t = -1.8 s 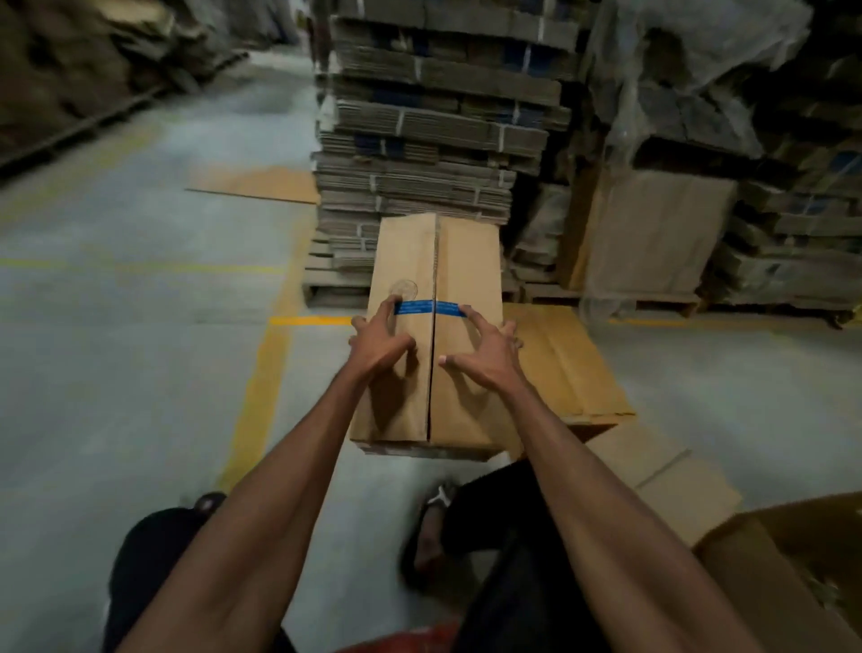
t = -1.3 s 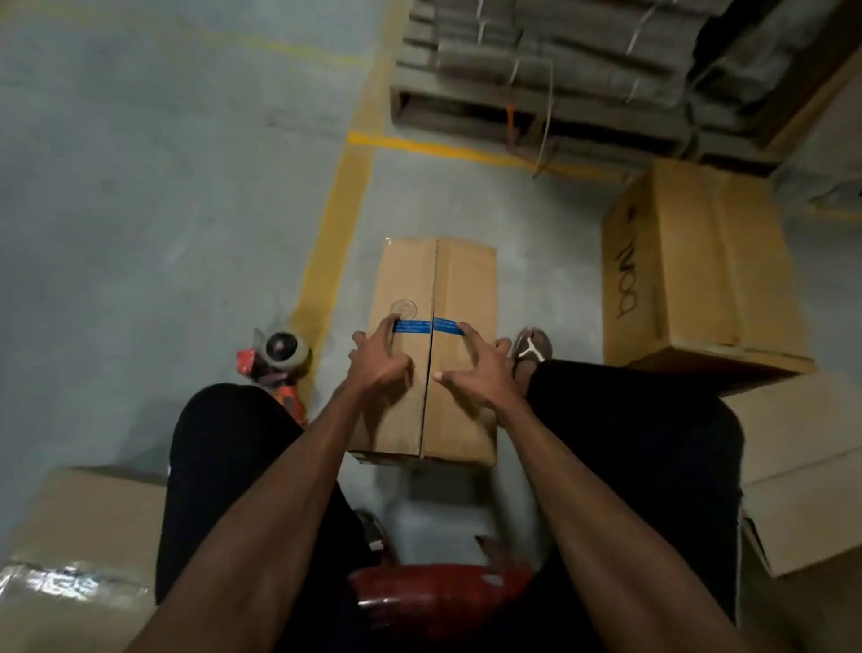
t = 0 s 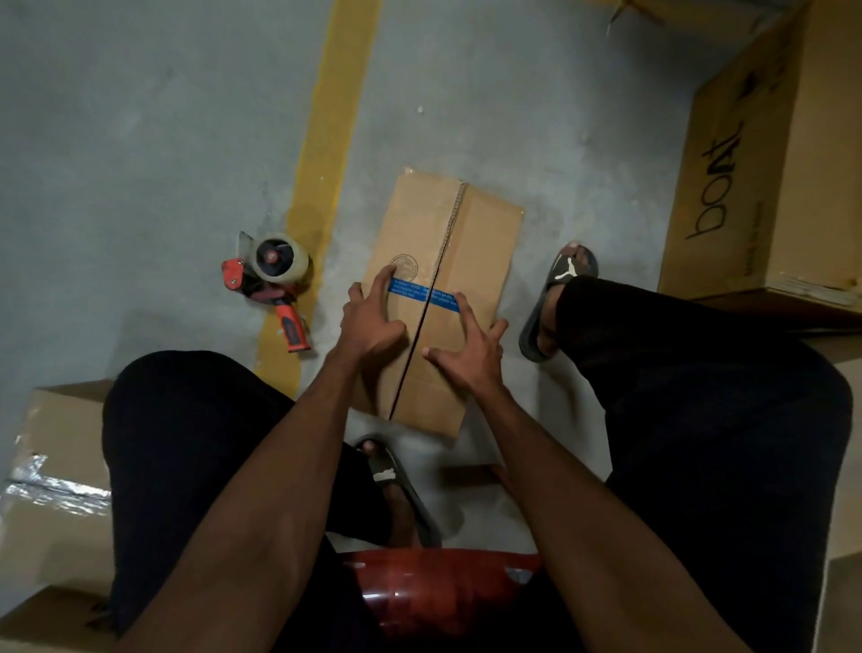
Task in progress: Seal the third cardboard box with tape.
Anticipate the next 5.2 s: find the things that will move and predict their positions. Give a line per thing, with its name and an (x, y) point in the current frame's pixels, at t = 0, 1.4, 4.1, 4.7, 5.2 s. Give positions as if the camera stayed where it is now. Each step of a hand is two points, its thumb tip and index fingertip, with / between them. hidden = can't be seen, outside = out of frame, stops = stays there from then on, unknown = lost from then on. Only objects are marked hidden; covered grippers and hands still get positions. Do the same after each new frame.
small cardboard box with blue label: (430, 299) (407, 326) (390, 323) stops
red tape dispenser with clear tape roll: (269, 276) (269, 276) (273, 243) (274, 192) (343, 214)
left hand: (398, 330)/(395, 270) (414, 331)/(410, 285) (285, 283)/(262, 277) (291, 222)/(275, 240) (362, 276)/(357, 282)
right hand: (422, 349)/(460, 291) (363, 378)/(427, 339) (340, 374)/(370, 273) (339, 369)/(372, 268) (415, 309)/(416, 279)

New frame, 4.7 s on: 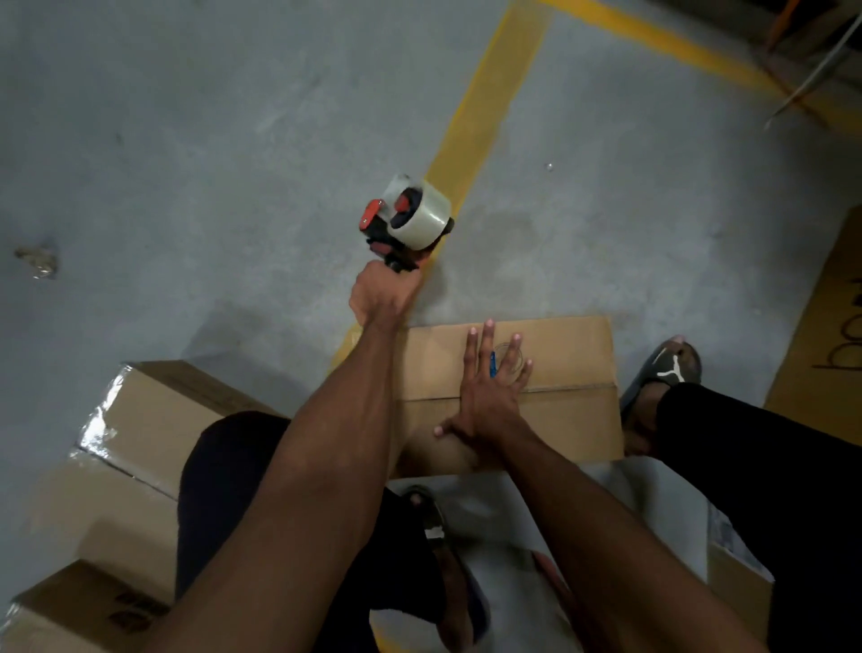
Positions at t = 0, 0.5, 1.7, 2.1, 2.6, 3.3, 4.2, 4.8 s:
small cardboard box with blue label: (490, 393) (490, 394) (412, 381) stops
red tape dispenser with clear tape roll: (405, 232) (504, 306) (632, 457) (601, 564) (633, 608) (667, 612) (558, 402) (513, 381)
left hand: (415, 266)/(390, 276) (488, 351)/(481, 356) (578, 456)/(557, 464) (567, 491)/(537, 506) (571, 499)/(578, 552) (575, 541)/(539, 533) (488, 404)/(470, 396) (465, 418)/(451, 386)
right hand: (425, 428)/(483, 331) (525, 390)/(530, 356) (658, 381)/(621, 371) (647, 467)/(613, 448) (688, 476)/(651, 484) (650, 460)/(590, 482) (657, 394)/(664, 414) (602, 375)/(604, 388)

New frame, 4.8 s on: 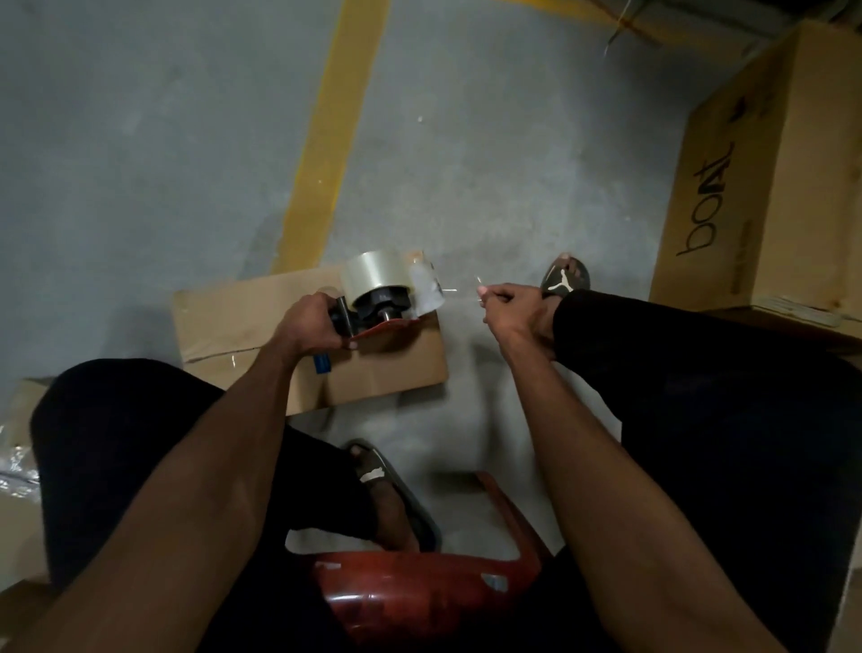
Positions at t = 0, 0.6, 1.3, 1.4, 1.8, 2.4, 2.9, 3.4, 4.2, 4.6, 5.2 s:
small cardboard box with blue label: (312, 337) (312, 337) (312, 337) (312, 337) (312, 337) (312, 335) (311, 333) (312, 335) (371, 304) stops
red tape dispenser with clear tape roll: (381, 302) (366, 322) (365, 322) (365, 322) (363, 322) (371, 318) (373, 318) (306, 329) (365, 295) (361, 295) (299, 310)
left hand: (359, 352)/(343, 328) (330, 357)/(320, 345) (328, 353)/(319, 340) (330, 352)/(319, 337) (330, 354)/(319, 336) (333, 355)/(320, 333) (327, 350)/(316, 330) (257, 364)/(243, 341) (327, 329)/(312, 311) (327, 326)/(309, 311) (236, 353)/(234, 333)
right hand: (475, 288)/(479, 299) (467, 308)/(471, 317) (453, 316)/(454, 322) (441, 321)/(445, 326) (432, 326)/(450, 340) (416, 311)/(426, 315) (418, 308)/(430, 308) (415, 315)/(441, 299) (438, 367)/(423, 293) (442, 364)/(420, 291) (377, 398)/(355, 312)

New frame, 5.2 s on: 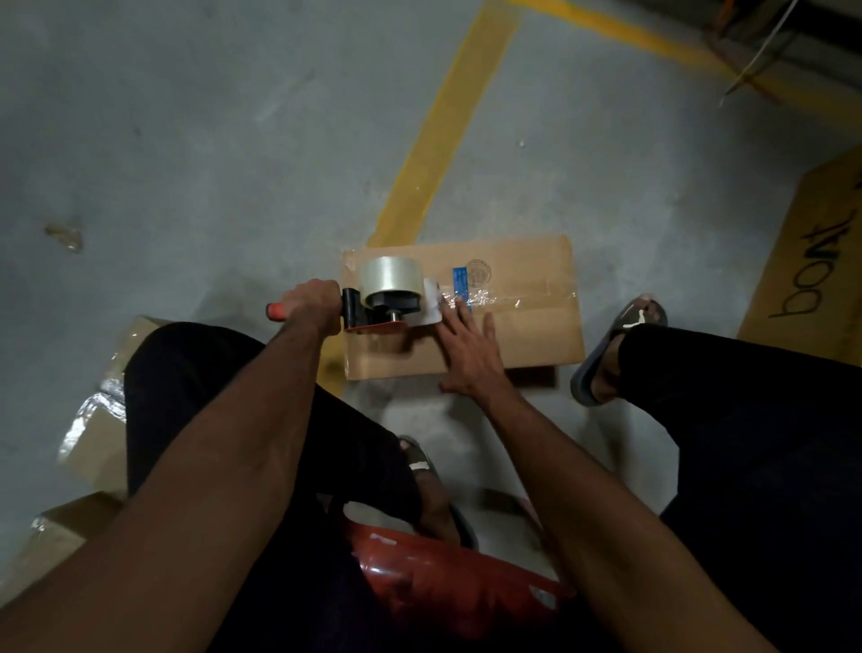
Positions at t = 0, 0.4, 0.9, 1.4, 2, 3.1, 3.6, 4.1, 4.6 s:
small cardboard box with blue label: (459, 306) (469, 296) (501, 277) (505, 277) (545, 248) (550, 243) stops
red tape dispenser with clear tape roll: (388, 299) (397, 293) (427, 287) (374, 306) (436, 307) (428, 316) (429, 322) (400, 301) (357, 283)
left hand: (327, 326)/(328, 309) (339, 321)/(338, 303) (375, 322)/(373, 301) (318, 339)/(320, 323) (417, 347)/(401, 340) (409, 357)/(401, 342) (410, 354)/(399, 340) (383, 330)/(373, 334) (370, 320)/(355, 320)
right hand: (442, 396)/(437, 311) (460, 371)/(448, 309) (486, 366)/(482, 279) (416, 362)/(446, 290) (468, 352)/(487, 284) (387, 314)/(464, 289) (408, 322)/(461, 292) (453, 293)/(465, 297) (451, 298)/(474, 288)

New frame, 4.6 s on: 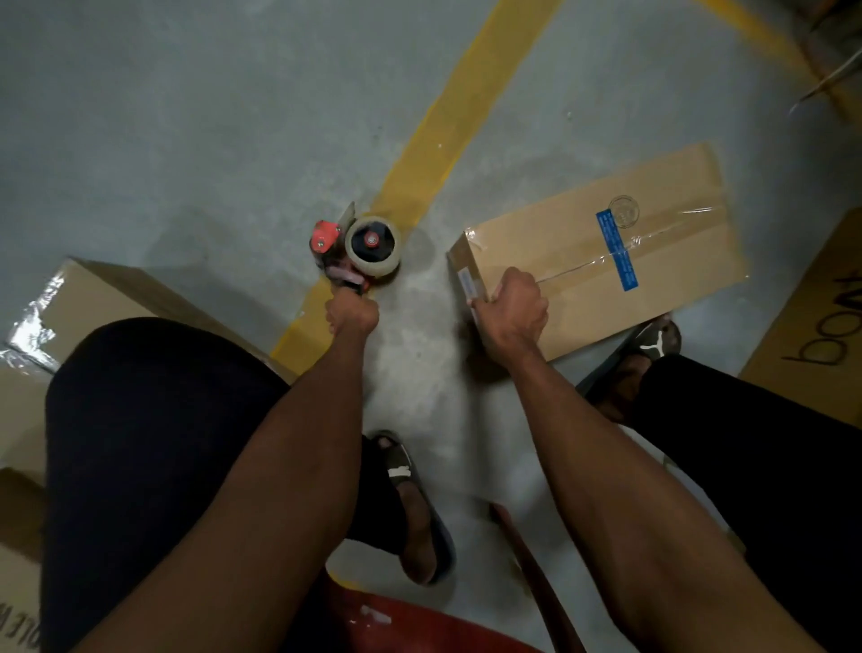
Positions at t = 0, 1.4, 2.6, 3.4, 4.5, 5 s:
small cardboard box with blue label: (607, 253) (533, 280) (527, 272) (518, 268) (525, 311) (496, 346)
left hand: (367, 302)/(347, 297) (415, 289)/(414, 277) (520, 271)/(517, 267) (576, 290)/(574, 269) (406, 297)/(394, 268) (424, 295)/(379, 270)
right hand: (472, 297)/(500, 290) (445, 335)/(435, 336) (604, 258)/(589, 268) (644, 284)/(657, 265) (444, 307)/(448, 210) (471, 305)/(515, 240)

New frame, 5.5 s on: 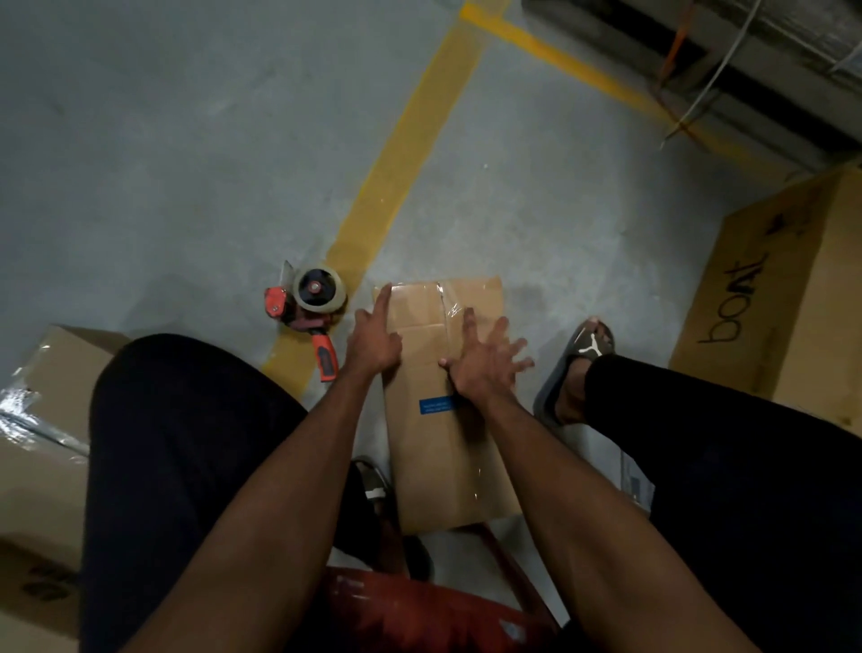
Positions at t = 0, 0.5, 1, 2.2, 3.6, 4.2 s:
small cardboard box with blue label: (451, 397) (452, 394) (451, 391) (484, 533) stops
red tape dispenser with clear tape roll: (307, 304) (307, 302) (305, 297) (441, 326) (496, 374) (501, 376)
left hand: (397, 336)/(387, 286) (345, 346)/(315, 342) (327, 328)/(318, 339) (485, 431)/(442, 433) (493, 471)/(471, 482) (492, 477)/(481, 479)
right hand: (441, 361)/(472, 306) (387, 376)/(386, 309) (388, 375)/(386, 309) (530, 415)/(501, 390) (533, 439)/(517, 438) (538, 415)/(505, 432)

